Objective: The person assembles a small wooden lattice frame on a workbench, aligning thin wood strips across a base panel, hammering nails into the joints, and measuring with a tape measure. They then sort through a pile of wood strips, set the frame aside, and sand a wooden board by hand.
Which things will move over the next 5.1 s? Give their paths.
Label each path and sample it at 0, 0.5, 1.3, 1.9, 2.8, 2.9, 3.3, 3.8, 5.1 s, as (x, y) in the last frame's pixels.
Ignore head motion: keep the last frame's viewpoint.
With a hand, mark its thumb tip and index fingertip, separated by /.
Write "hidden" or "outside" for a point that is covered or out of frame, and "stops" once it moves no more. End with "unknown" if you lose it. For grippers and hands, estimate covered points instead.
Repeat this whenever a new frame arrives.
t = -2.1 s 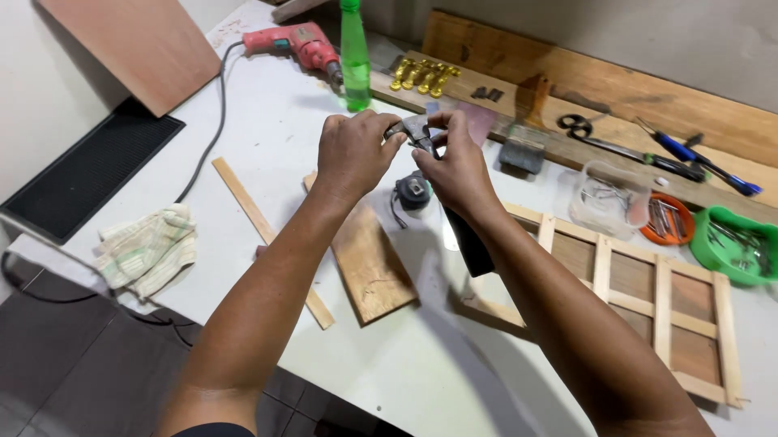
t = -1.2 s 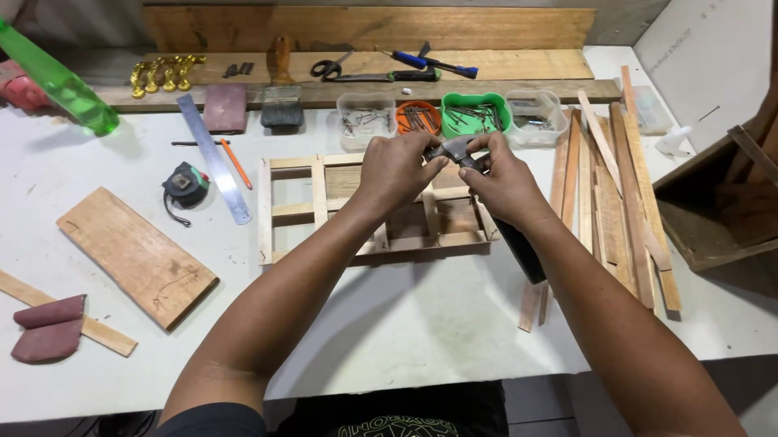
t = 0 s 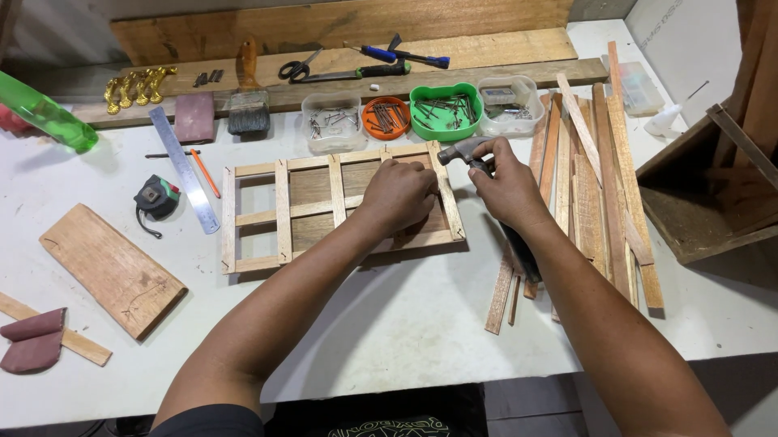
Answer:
claw hammer with black handle: (498, 204) (499, 206) (496, 197) (494, 211) (487, 218) (485, 217) (485, 217) (486, 215) (501, 205)
left hand: (431, 198)/(429, 194) (432, 195)/(427, 192) (447, 165)/(435, 170) (429, 196)/(432, 178) (432, 194)/(438, 180) (431, 194)/(437, 181) (433, 193)/(438, 181) (440, 183)/(437, 154) (445, 181)/(438, 172)
right hand: (471, 171)/(480, 157) (472, 174)/(481, 158) (453, 173)/(455, 160) (470, 162)/(471, 161) (459, 166)/(462, 165) (457, 166)/(461, 167) (456, 167)/(460, 169) (457, 167)/(462, 168) (480, 167)/(501, 144)

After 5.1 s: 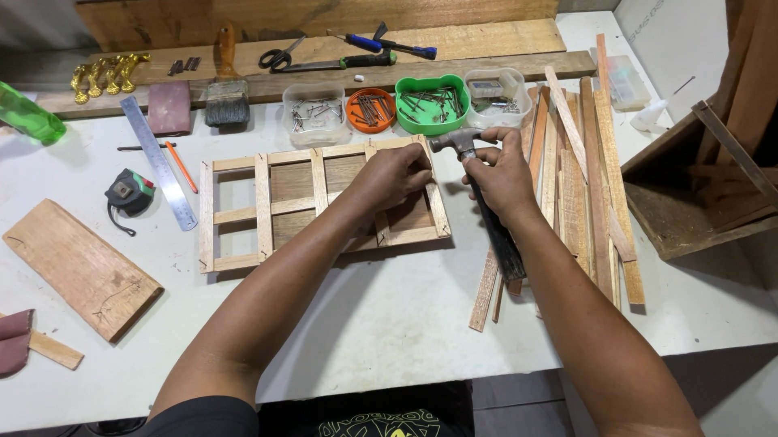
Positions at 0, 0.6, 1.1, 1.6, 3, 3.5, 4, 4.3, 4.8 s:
claw hammer with black handle: (486, 200) (494, 191) (494, 180) (493, 186) (495, 174) (498, 172) (489, 185) (491, 184) (484, 192)
left hand: (430, 175)/(424, 166) (431, 181)/(424, 170) (428, 185)/(428, 120) (426, 186)/(426, 121) (427, 183)/(427, 128) (426, 183)/(428, 130) (426, 183)/(429, 132) stops
right hand: (466, 161)/(487, 137) (467, 165)/(486, 140) (462, 172)/(474, 141) (457, 174)/(465, 150) (458, 168)/(468, 153) (464, 165)/(469, 150) (457, 180)/(466, 163) (458, 175)/(467, 160) (456, 183)/(466, 169)

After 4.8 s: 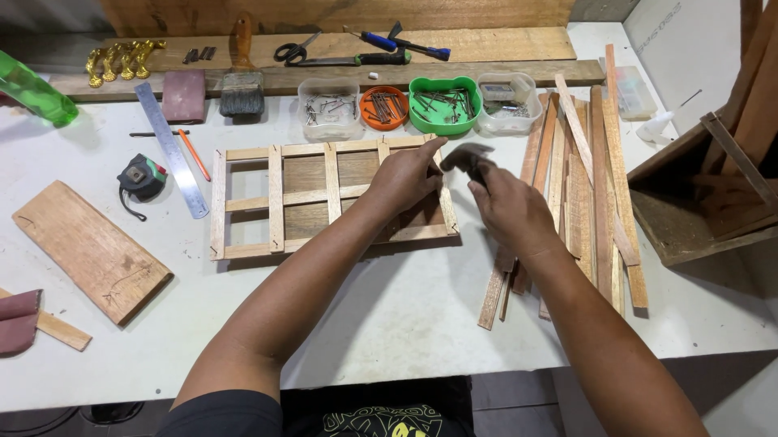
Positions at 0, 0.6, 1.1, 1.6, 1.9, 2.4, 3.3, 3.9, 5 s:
claw hammer with black handle: (496, 194) (496, 196) (493, 199) (388, 175) (245, 164) (107, 198) (77, 192) stops
wooden lattice frame: (333, 195) (333, 195) (333, 195) (333, 195) (333, 195) (333, 195) (333, 195) (321, 188) (380, 182)
left hand: (439, 182)/(444, 139) (436, 180)/(441, 133) (434, 181)/(440, 140) (350, 177)/(334, 118) (205, 164)/(174, 113) (34, 175)/(32, 145) (142, 173)/(136, 147) (210, 196)/(196, 181) (259, 194)/(262, 180)
right hand: (471, 184)/(481, 171) (472, 184)/(483, 169) (466, 186)/(472, 166) (365, 173)/(366, 150) (233, 169)/(225, 145) (71, 192)/(81, 175) (168, 183)/(163, 172) (301, 193)/(309, 163) (338, 193)/(341, 174)

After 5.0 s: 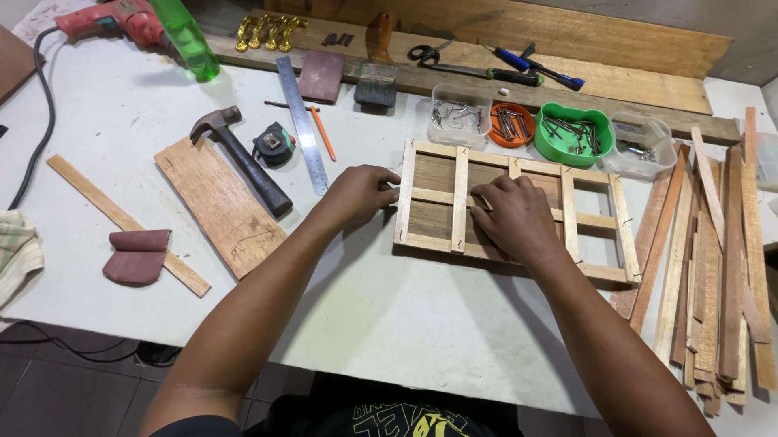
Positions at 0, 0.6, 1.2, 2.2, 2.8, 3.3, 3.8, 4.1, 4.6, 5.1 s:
black and green tape measure: (275, 144) (275, 144) (275, 144) (281, 136) (375, 126) (452, 145) (467, 170) (505, 192) (503, 199) (506, 201)
left hand: (397, 195)/(397, 182) (400, 192)/(398, 193) (401, 191)/(398, 194) (279, 153)/(263, 115) (380, 135)/(356, 105) (430, 148)/(433, 139) (427, 164)/(423, 169) (405, 184)/(397, 188) stops
right hand: (473, 212)/(477, 193) (470, 202)/(476, 196) (471, 201)/(476, 196) (294, 146)/(293, 127) (367, 162)/(358, 102) (445, 162)/(441, 125) (443, 179)/(453, 162) (486, 191)/(498, 188) (485, 198)/(497, 196) (489, 199)/(501, 197)

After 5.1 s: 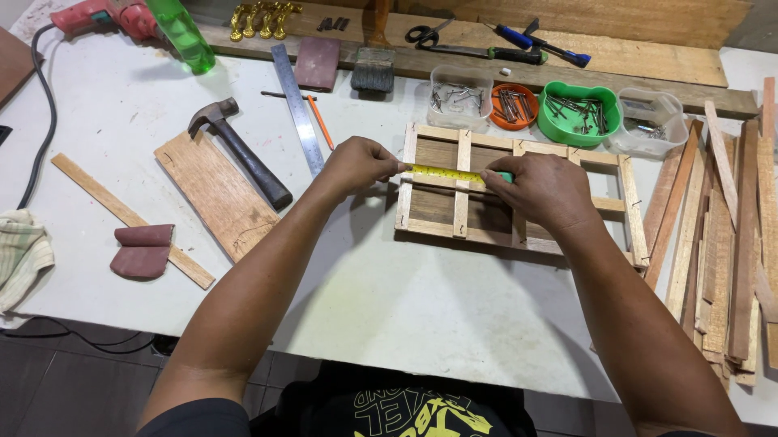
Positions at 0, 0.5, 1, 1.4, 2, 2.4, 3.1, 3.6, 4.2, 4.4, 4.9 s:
black and green tape measure: (504, 180) (500, 172) (560, 191) (559, 192) (589, 193) (605, 196) (540, 170) (339, 125) (269, 133) stops
left hand: (405, 168)/(396, 173) (476, 171)/(462, 173) (465, 184)/(449, 187) (466, 182)/(450, 185) (556, 186)/(539, 181) (517, 186)/(503, 184) (528, 166)/(513, 169) (324, 123)/(323, 118) (264, 132)/(254, 113) (267, 133)/(255, 110) (372, 105)/(365, 83)
right hand: (484, 177)/(497, 175) (475, 173)/(485, 166) (542, 187)/(555, 186) (541, 188)/(554, 187) (579, 187)/(585, 183) (594, 190)/(604, 190) (543, 165)/(541, 164) (318, 142)/(325, 109) (278, 143)/(260, 117) (280, 145)/(260, 113) (378, 120)/(372, 92)

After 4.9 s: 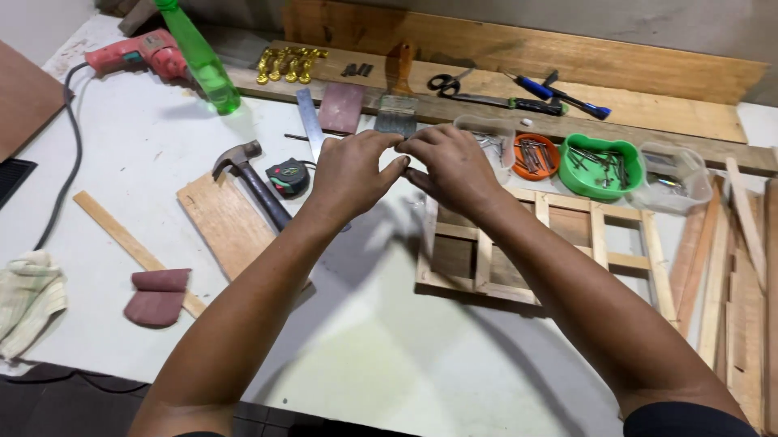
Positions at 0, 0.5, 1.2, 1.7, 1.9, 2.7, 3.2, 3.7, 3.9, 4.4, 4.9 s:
left hand: (403, 162)/(396, 140) (490, 137)/(490, 133) (473, 126)/(475, 122) (468, 133)/(472, 126) (471, 135)/(471, 133) (439, 203)/(434, 194) (431, 232)/(426, 216) (433, 233)/(427, 216) (432, 233)/(427, 217) (422, 236)/(422, 209) (422, 237)/(425, 215)
right hand: (408, 176)/(402, 148) (514, 137)/(517, 125) (494, 145)/(499, 136) (480, 159)/(484, 153) (485, 158)/(495, 151) (456, 203)/(460, 199) (451, 227)/(461, 217) (453, 228)/(462, 225) (450, 229)/(456, 224) (443, 227)/(432, 214) (440, 228)/(435, 217)

